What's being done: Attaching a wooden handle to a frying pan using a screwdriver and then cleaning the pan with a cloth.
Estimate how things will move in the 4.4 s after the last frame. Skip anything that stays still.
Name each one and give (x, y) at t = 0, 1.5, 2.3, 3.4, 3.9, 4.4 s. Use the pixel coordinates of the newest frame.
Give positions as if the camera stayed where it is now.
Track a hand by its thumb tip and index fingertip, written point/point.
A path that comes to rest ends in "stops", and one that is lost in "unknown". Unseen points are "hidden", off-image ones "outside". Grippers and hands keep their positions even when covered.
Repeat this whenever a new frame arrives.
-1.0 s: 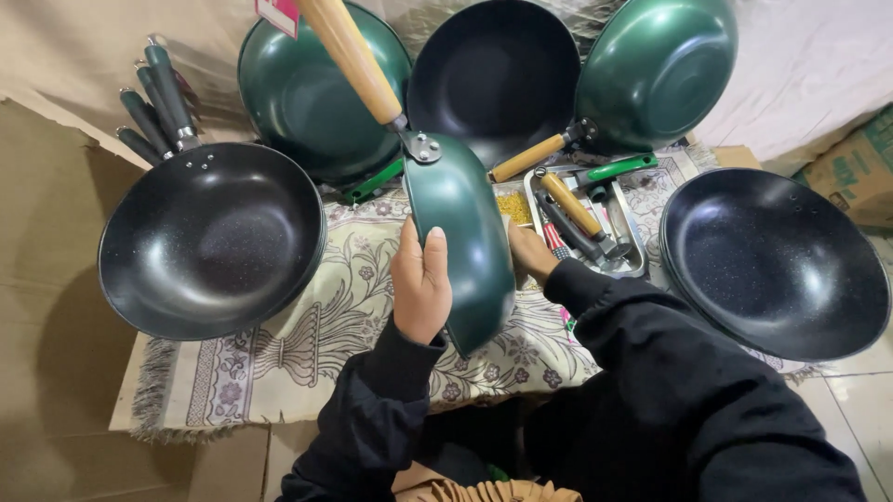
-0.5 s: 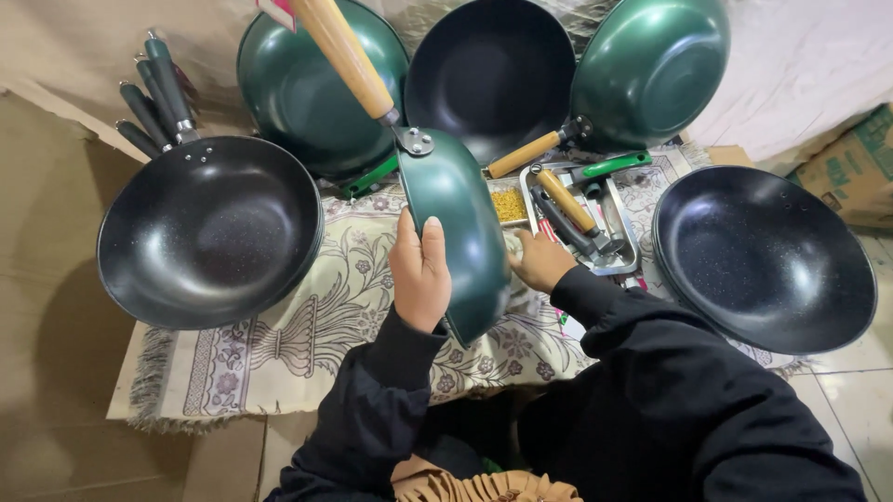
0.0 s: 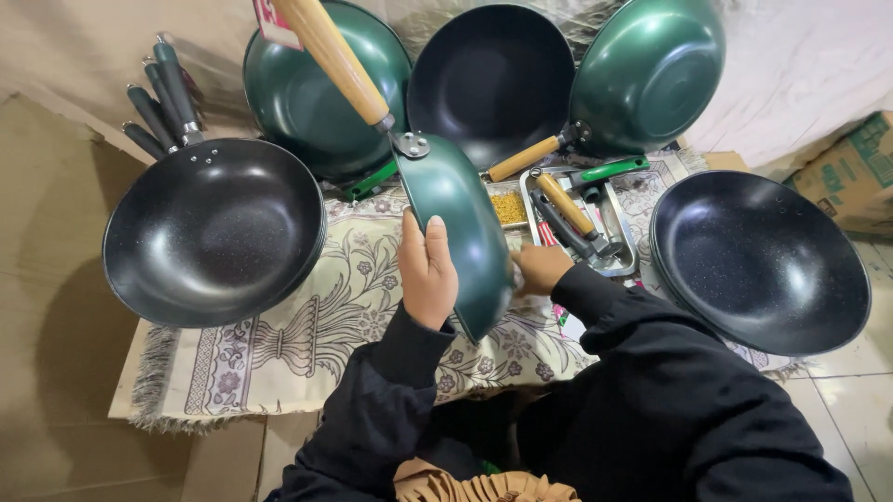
green frying pan with wooden handle and pink tag: (455, 234) (469, 214) (470, 203) (285, 201) (200, 224) (202, 226)
left hand: (431, 222)/(409, 207) (416, 174)/(384, 143) (404, 240)/(370, 224) (177, 269)/(139, 253) (91, 274)/(61, 259) (101, 273)/(82, 250)
right hand: (515, 300)/(511, 260) (553, 228)/(519, 168) (551, 239)/(552, 215) (407, 228)/(414, 180) (315, 235)/(325, 188) (303, 239)/(307, 202)

